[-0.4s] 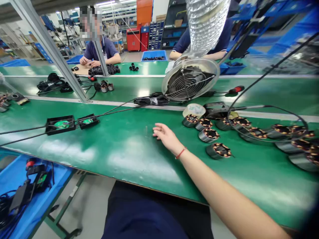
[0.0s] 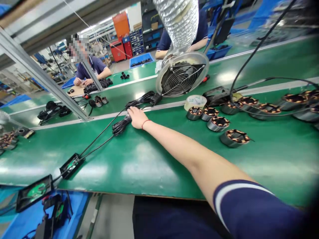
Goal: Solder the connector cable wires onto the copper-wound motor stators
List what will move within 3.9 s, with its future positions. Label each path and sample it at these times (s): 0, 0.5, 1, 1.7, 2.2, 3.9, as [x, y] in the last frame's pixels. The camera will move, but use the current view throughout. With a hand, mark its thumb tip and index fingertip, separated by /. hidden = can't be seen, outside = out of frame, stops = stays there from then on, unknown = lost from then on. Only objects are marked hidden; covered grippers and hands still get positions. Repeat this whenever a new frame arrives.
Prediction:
black cable assembly with round motor cap: hidden hidden [46, 105] [209, 116] [267, 171] [267, 171]
black cable assembly with round motor cap: [72, 166] [85, 153] [83, 130] [200, 147] [232, 148] [222, 141]
right hand: [132, 121]/[128, 112] [134, 107]/[135, 105] [118, 130]/[113, 113] [193, 147]/[191, 146] [226, 176]/[223, 162] [197, 156]/[194, 151]

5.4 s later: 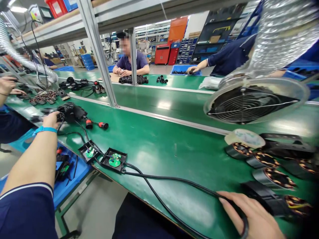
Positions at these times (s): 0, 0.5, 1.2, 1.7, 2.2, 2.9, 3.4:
black cable assembly with round motor cap: [164, 199] [181, 169] [136, 143] [138, 143] [131, 136] [219, 182] [196, 176]
black cable assembly with round motor cap: [262, 198] [222, 174] [194, 153] [188, 143] [182, 140] [189, 150] [161, 149]
right hand: [218, 201]/[217, 194] [216, 150]/[219, 152] [164, 148]/[166, 147] [167, 151]/[166, 148] unknown

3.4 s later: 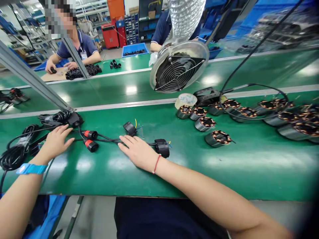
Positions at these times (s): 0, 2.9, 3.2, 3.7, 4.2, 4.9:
black cable assembly with round motor cap: [161, 147] [194, 160] [176, 142] [167, 138] stops
small black heat-shrink sleeves: hidden outside [212, 119] [173, 133] [178, 131] [177, 132]
left hand: [75, 135]/[76, 126] [200, 168]/[200, 171] [183, 139]/[180, 144] [170, 133]/[171, 137] stops
right hand: [126, 148]/[120, 142] outside [216, 120]/[210, 122] [176, 135]/[172, 138] [182, 130]/[180, 134] [179, 132]/[177, 134]

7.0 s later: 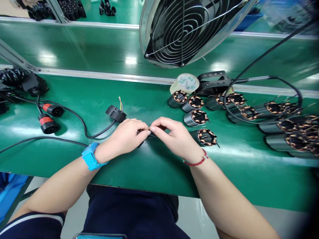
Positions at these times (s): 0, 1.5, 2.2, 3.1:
black cable assembly with round motor cap: [140, 138] [138, 130] [140, 142] [138, 142]
small black heat-shrink sleeves: [150, 130] [149, 129] [152, 137] [157, 134]
left hand: [149, 131]/[147, 138] [140, 135]/[144, 130] [152, 134]/[133, 139] [151, 134]/[136, 140]
right hand: [151, 127]/[151, 132] [150, 130]/[149, 133] [153, 137]/[153, 142] [151, 139]/[149, 141]

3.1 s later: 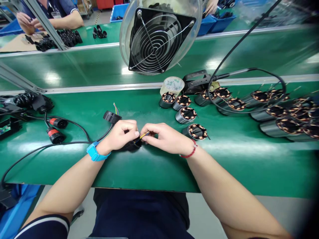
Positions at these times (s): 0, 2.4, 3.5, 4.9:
black cable assembly with round motor cap: [133, 143] [138, 150] stops
black cable assembly with round motor cap: [112, 118] hidden [130, 128] [131, 133]
small black heat-shrink sleeves: hidden outside [144, 118] [144, 122]
right hand: [144, 139]/[142, 140] outside [148, 118]/[143, 120] [148, 120]/[144, 122]

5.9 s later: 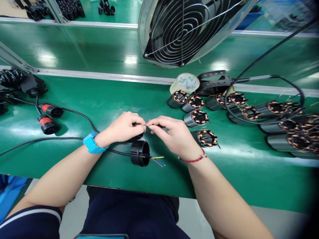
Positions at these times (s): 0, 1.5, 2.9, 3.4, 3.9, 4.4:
black cable assembly with round motor cap: [136, 134] [135, 136] [131, 128] [130, 126] [129, 122] [131, 123]
small black heat-shrink sleeves: [148, 125] [151, 124] [146, 119] [141, 118] stops
left hand: [144, 127]/[143, 133] [145, 128]/[144, 136] [142, 127]/[139, 127] [142, 127]/[138, 127] [136, 129]/[137, 112] [138, 130]/[138, 113]
right hand: [151, 125]/[146, 127] [153, 114]/[154, 114] [144, 119]/[144, 118] [137, 123]/[140, 123] [136, 122]/[136, 116] [138, 123]/[140, 123]

